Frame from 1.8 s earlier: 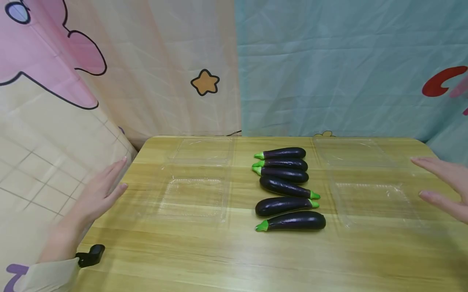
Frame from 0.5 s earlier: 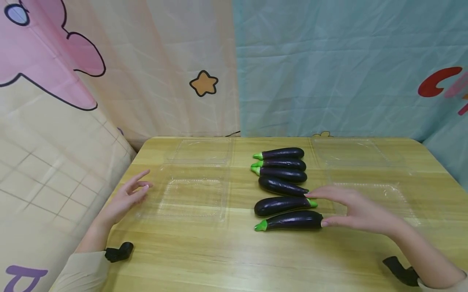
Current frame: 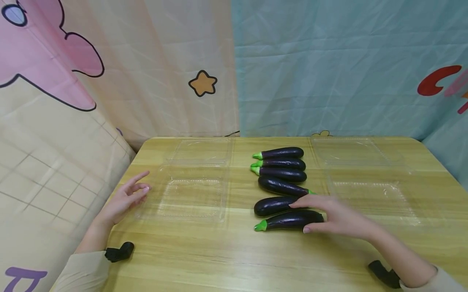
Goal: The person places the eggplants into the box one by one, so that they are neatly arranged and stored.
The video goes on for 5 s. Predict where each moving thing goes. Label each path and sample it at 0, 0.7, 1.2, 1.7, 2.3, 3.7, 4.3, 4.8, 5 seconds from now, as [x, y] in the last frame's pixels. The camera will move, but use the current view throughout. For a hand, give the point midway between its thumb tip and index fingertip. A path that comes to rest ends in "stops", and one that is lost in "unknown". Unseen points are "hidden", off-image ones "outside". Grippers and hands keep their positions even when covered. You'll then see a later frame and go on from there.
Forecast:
dark purple eggplant: [290, 220] [290, 220] [289, 222] [288, 229] [284, 224] [277, 208] [266, 201] [259, 195] [255, 191]
right hand: [297, 219] [292, 223] [291, 227] [290, 233] [288, 229] [285, 211] [274, 204] [266, 197] [262, 193]

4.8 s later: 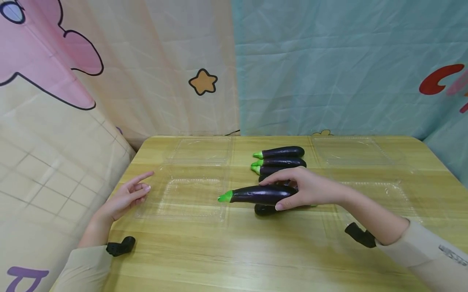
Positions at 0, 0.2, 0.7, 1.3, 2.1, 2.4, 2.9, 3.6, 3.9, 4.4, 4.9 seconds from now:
dark purple eggplant: [260, 195] [256, 191] [244, 184] [223, 178] [203, 176] [199, 175] [192, 177] [192, 181] stops
right hand: [267, 197] [263, 193] [248, 186] [227, 180] [205, 177] [199, 177] [190, 179] [188, 184] [188, 184] [190, 185] [192, 184]

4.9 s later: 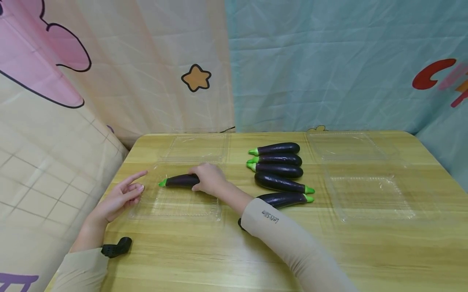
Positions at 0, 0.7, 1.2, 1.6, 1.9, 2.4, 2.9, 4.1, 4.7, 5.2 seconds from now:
dark purple eggplant: [282, 199] [282, 199] [282, 199] [282, 199] [282, 199] [282, 199] [282, 199] [281, 200] [279, 204] [278, 208]
right hand: [187, 183] [186, 175] [192, 170] [206, 174] [226, 179] [252, 187] [266, 192] [270, 199] [269, 205] [267, 209]

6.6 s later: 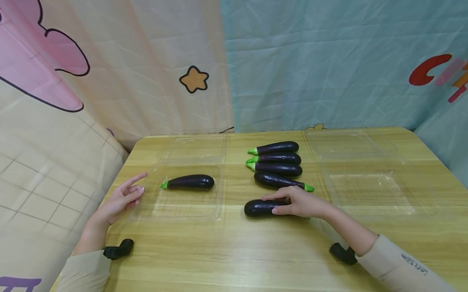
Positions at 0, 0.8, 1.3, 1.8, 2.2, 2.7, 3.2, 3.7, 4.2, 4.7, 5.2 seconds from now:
dark purple eggplant: [274, 208] [271, 204] [269, 201] [264, 197] [258, 194] [248, 190] [239, 187] [222, 186] [209, 188] [202, 188] [192, 188]
right hand: [265, 206] [264, 205] [261, 202] [256, 198] [251, 195] [239, 191] [230, 187] [213, 186] [199, 188] [190, 189] [182, 189]

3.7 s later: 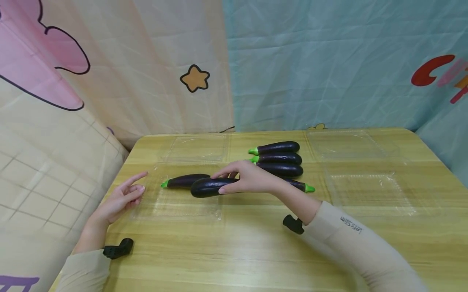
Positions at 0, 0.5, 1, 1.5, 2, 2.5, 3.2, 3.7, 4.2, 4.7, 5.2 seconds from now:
dark purple eggplant: [223, 186] [209, 188] [202, 188] [192, 188] [187, 189] [186, 188] [184, 197] [181, 203] [181, 208] stops
right hand: [214, 185] [200, 188] [191, 189] [182, 189] [176, 189] [173, 190] [171, 199] [170, 206] [169, 208] [176, 201] [194, 193]

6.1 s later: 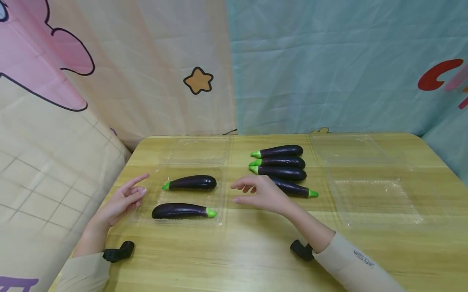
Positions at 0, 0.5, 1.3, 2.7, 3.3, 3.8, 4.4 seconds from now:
dark purple eggplant: [288, 188] [288, 188] [288, 188] [282, 189] [272, 192] [264, 187] [254, 179]
right hand: [230, 195] [250, 195] [274, 190] [279, 190] [271, 192] [262, 189] [253, 180]

